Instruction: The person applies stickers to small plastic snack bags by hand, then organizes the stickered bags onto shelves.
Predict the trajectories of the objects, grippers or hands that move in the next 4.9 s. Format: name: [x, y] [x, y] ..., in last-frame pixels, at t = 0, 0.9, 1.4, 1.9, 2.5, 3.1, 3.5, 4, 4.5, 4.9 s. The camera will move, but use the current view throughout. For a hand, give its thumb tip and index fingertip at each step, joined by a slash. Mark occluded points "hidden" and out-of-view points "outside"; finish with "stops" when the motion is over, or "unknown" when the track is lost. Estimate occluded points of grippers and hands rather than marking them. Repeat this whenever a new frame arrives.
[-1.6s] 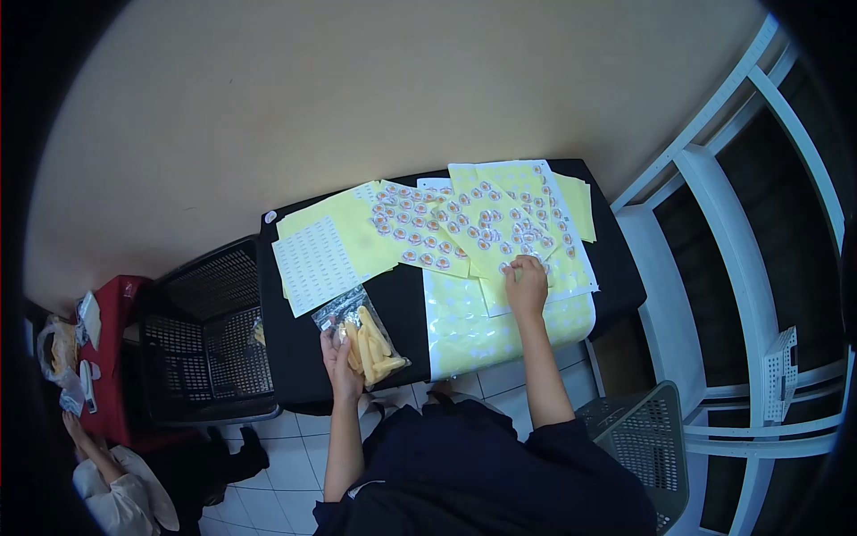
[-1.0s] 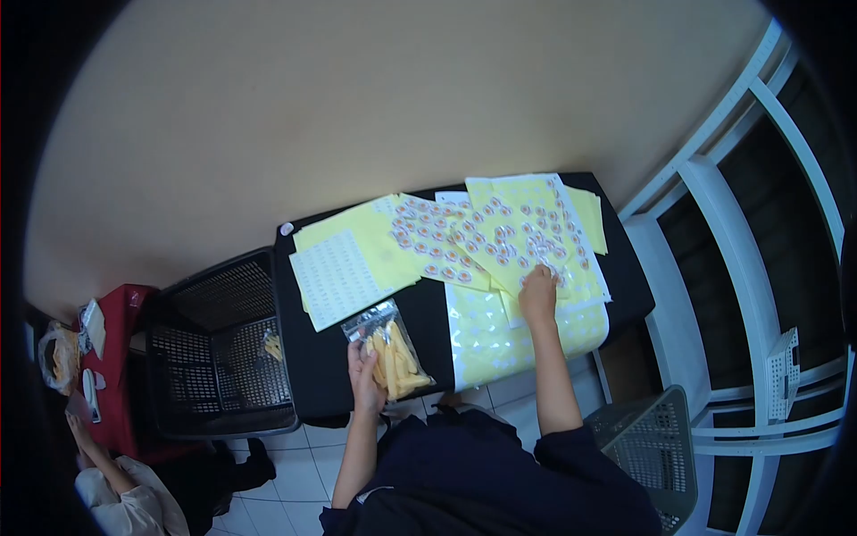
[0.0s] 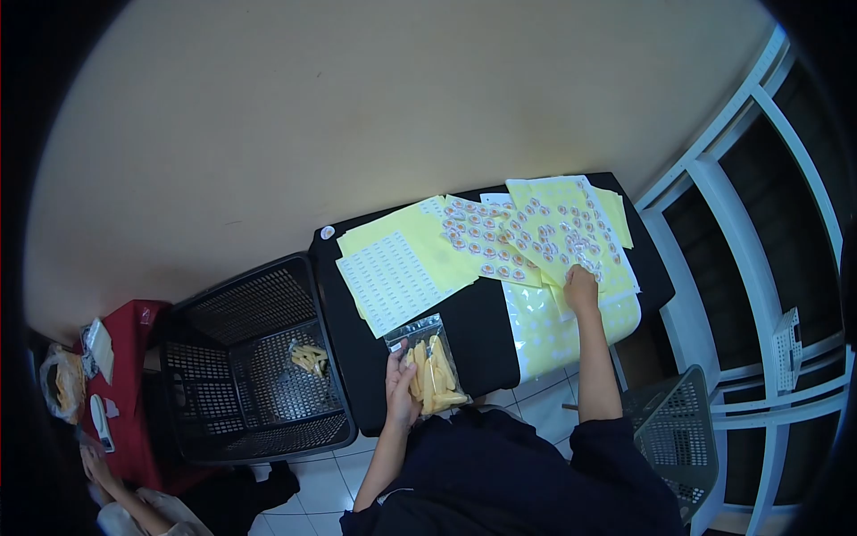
clear bag of yellow snack sticks: [431, 367] [434, 368] [432, 358] [425, 332] [411, 324] [414, 323] [419, 323] [422, 334] [456, 347] [498, 353]
round red and white sticker: hidden hidden [563, 281] [444, 324] [413, 326] [420, 327] [422, 331] [424, 340] [469, 353] [514, 362]
left hand: [414, 365]/[406, 341] [419, 360]/[416, 337] [416, 357]/[406, 328] [428, 348]/[393, 307] [422, 338]/[386, 301] [420, 333]/[386, 300] [427, 342]/[386, 302] [415, 333]/[397, 307] [456, 344]/[439, 323] [504, 351]/[493, 333]
right hand: [572, 280]/[572, 277] [568, 276]/[568, 281] [566, 277]/[565, 284] [455, 320]/[456, 313] [426, 321]/[428, 315] [426, 328]/[429, 313] [424, 318]/[433, 285] [428, 347]/[429, 303] [475, 360]/[478, 314] [524, 371]/[529, 321]

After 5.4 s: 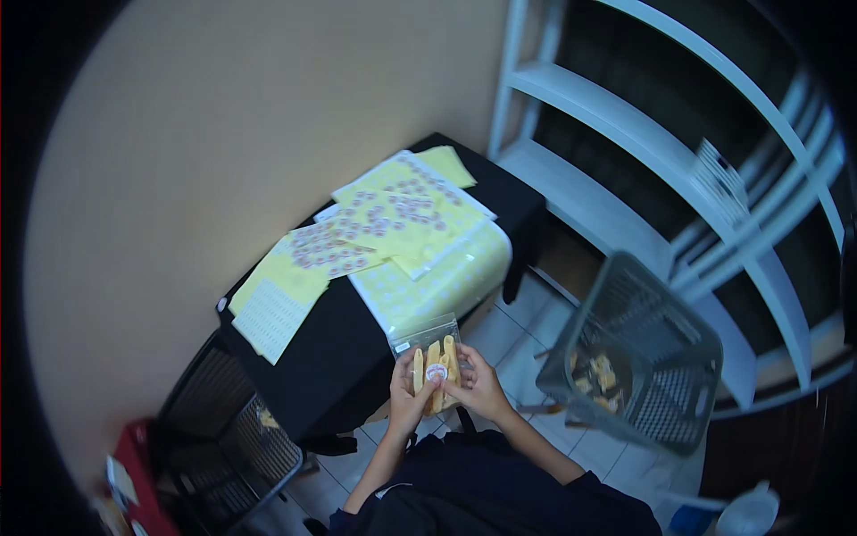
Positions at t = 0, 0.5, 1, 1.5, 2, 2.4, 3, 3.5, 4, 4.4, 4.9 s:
clear bag of yellow snack sticks: [434, 366] [551, 447] [682, 449] [721, 407] [755, 360] [777, 263] [755, 229] stops
round red and white sticker: [437, 374] [554, 456] [683, 453] [721, 412] [757, 357] [779, 259] hidden hidden hidden hidden hidden
clear bag of yellow snack sticks: [603, 370] [603, 370] [603, 370] [603, 370] [603, 370] [603, 370] [603, 370] [603, 370] [605, 363] [674, 327] [782, 253]
clear bag of yellow snack sticks: [609, 401] [609, 401] [609, 401] [609, 401] [609, 401] [609, 401] [609, 401] [612, 402] [621, 411] [637, 383] [770, 297]
left hand: [437, 376]/[418, 349] [552, 458]/[548, 429] [678, 458]/[677, 436] [709, 413]/[704, 399] [725, 407]/[716, 393] [711, 423]/[692, 412] [690, 387]/[668, 388] [609, 407]/[601, 394] [619, 417]/[607, 409] [644, 377]/[630, 388] [776, 312]/[764, 295]
right hand: [442, 383]/[452, 344] [547, 476]/[557, 457] [679, 479]/[684, 463] [724, 432]/[737, 409] [753, 380]/[759, 365] [779, 273]/[781, 267] [785, 248]/[788, 242] [612, 377]/[614, 367] [610, 377]/[612, 376] [683, 343]/[686, 340] [782, 264]/[785, 252]

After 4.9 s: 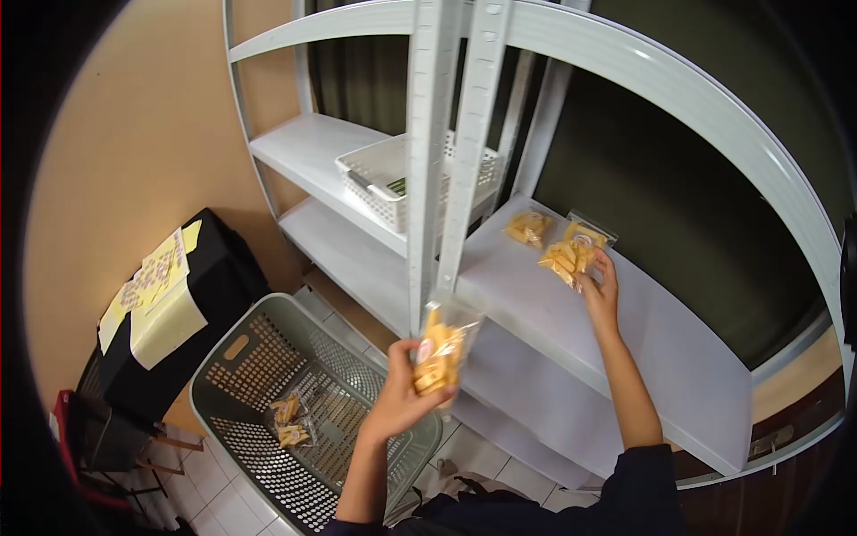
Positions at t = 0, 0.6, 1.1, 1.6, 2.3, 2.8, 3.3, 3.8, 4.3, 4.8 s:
clear bag of yellow snack sticks: [441, 351] [511, 254] [511, 261] [502, 266] stops
clear bag of yellow snack sticks: [287, 409] [287, 409] [287, 409] [287, 409] [289, 407] [269, 395] [409, 346] [612, 284] [618, 280] [613, 269]
clear bag of yellow snack sticks: [293, 434] [293, 434] [293, 434] [293, 434] [300, 436] [328, 441] [359, 383] [568, 303] [563, 293] [554, 296]
left hand: [454, 388]/[421, 347] [524, 269]/[493, 247] [523, 280]/[495, 234] [352, 438]/[338, 425] [298, 437]/[290, 423] [333, 450]/[315, 436] [375, 401]/[342, 369] [584, 319]/[560, 287] [574, 325]/[564, 288] [546, 302]/[525, 266]
right hand: [577, 273]/[595, 248] [575, 254]/[586, 236] [577, 256]/[594, 240] [356, 370]/[347, 357] [304, 407]/[314, 404] [280, 387]/[282, 386] [490, 303]/[493, 297] [636, 267]/[637, 264] [618, 270]/[621, 262] [607, 268]/[616, 254]

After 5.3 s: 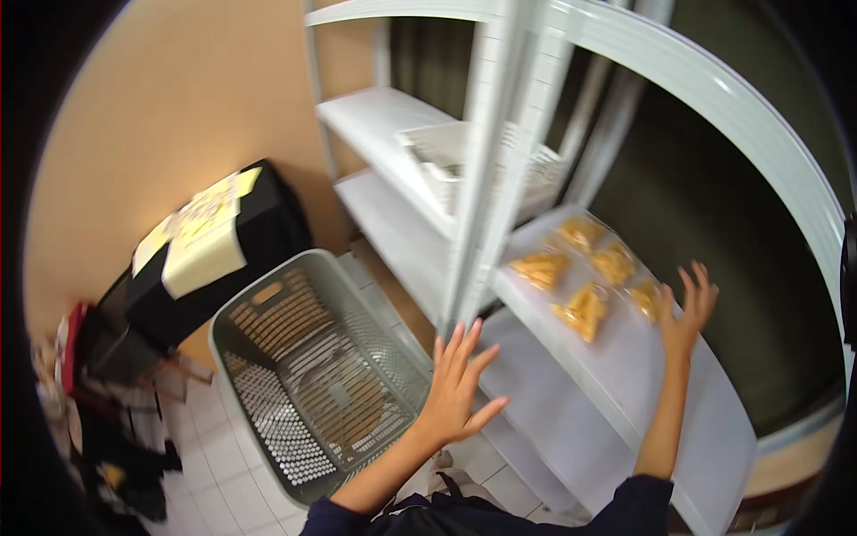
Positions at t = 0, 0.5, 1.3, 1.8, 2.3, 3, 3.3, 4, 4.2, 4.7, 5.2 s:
clear bag of yellow snack sticks: hidden hidden [148, 330] [148, 330] [148, 330] [159, 334] [139, 316] [113, 258] [116, 254] [115, 256] [112, 261]
left hand: [500, 396]/[489, 347] [223, 516]/[207, 503] [166, 434]/[166, 426] [108, 353]/[107, 348] [135, 326]/[137, 338] [161, 333]/[157, 346] [143, 318]/[137, 323] [115, 260]/[112, 256] [113, 249]/[114, 248] stops
right hand: [671, 287]/[682, 273] [202, 508]/[188, 501] [153, 409]/[148, 399] [129, 317]/[126, 307] [136, 291]/[142, 286] [129, 288]/[141, 284] [137, 293]/[144, 289] [110, 245]/[111, 243] [115, 242]/[115, 242] [114, 245]/[114, 245] [110, 250]/[111, 248]

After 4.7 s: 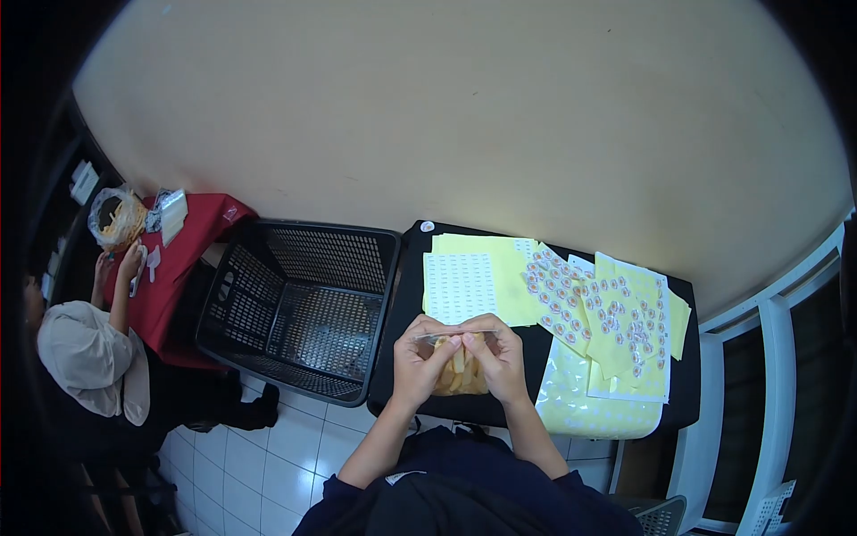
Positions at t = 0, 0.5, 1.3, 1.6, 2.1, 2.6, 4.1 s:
clear bag of yellow snack sticks: [458, 364] [445, 380] [433, 392] [431, 392] [431, 389] [432, 386] [452, 373]
left hand: [457, 340]/[458, 335] [443, 348]/[444, 345] [432, 363]/[428, 361] [429, 363]/[425, 361] [425, 361]/[421, 359] [427, 368]/[415, 318] [430, 358]/[426, 318]
right hand: [468, 337]/[463, 329] [453, 349]/[453, 340] [438, 364]/[440, 361] [436, 365]/[438, 361] [441, 359]/[440, 355] [442, 363]/[445, 357] [468, 346]/[467, 345]

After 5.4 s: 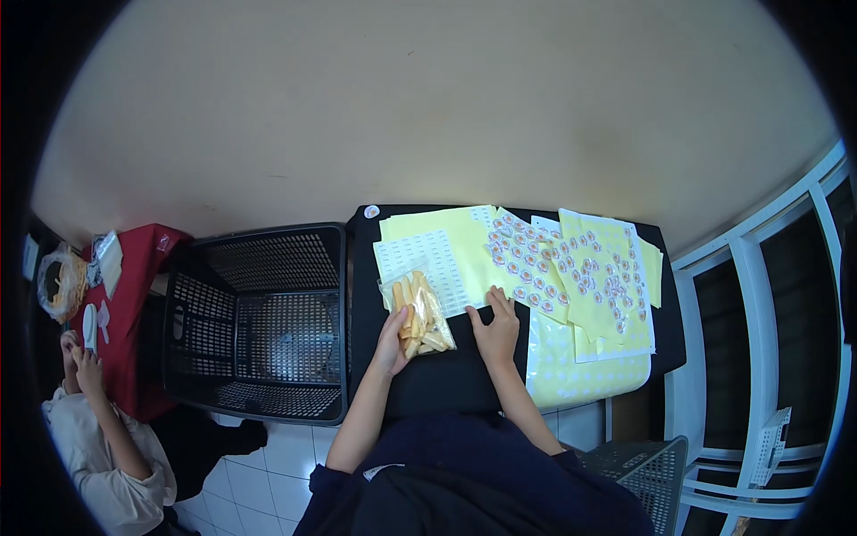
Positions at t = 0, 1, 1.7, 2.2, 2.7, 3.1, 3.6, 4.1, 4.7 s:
clear bag of yellow snack sticks: [419, 311] [427, 313] [433, 316] [433, 315] [437, 317] [439, 319] [386, 326] [376, 346] [378, 381]
small white label sticker: hidden hidden [422, 307] [419, 306] [420, 311] [424, 311] [361, 307] [346, 323] [359, 345]
yellow sheet of small white labels: [438, 271] [438, 271] [438, 271] [438, 271] [438, 271] [438, 271] [438, 271] [417, 299] [461, 362]
left hand: [401, 306]/[416, 299] [421, 313]/[415, 296] [446, 328]/[423, 299] [444, 330]/[418, 298] [448, 334]/[422, 304] [449, 336]/[424, 302] [371, 325]/[375, 305] [361, 342]/[369, 329] [380, 381]/[376, 354]
right hand: [472, 309]/[489, 295] [482, 305]/[484, 304] [431, 308]/[433, 305] [426, 310]/[433, 307] [431, 310]/[452, 298] [440, 304]/[459, 294] [463, 311]/[491, 288] [452, 339]/[472, 313] [490, 373]/[508, 349]

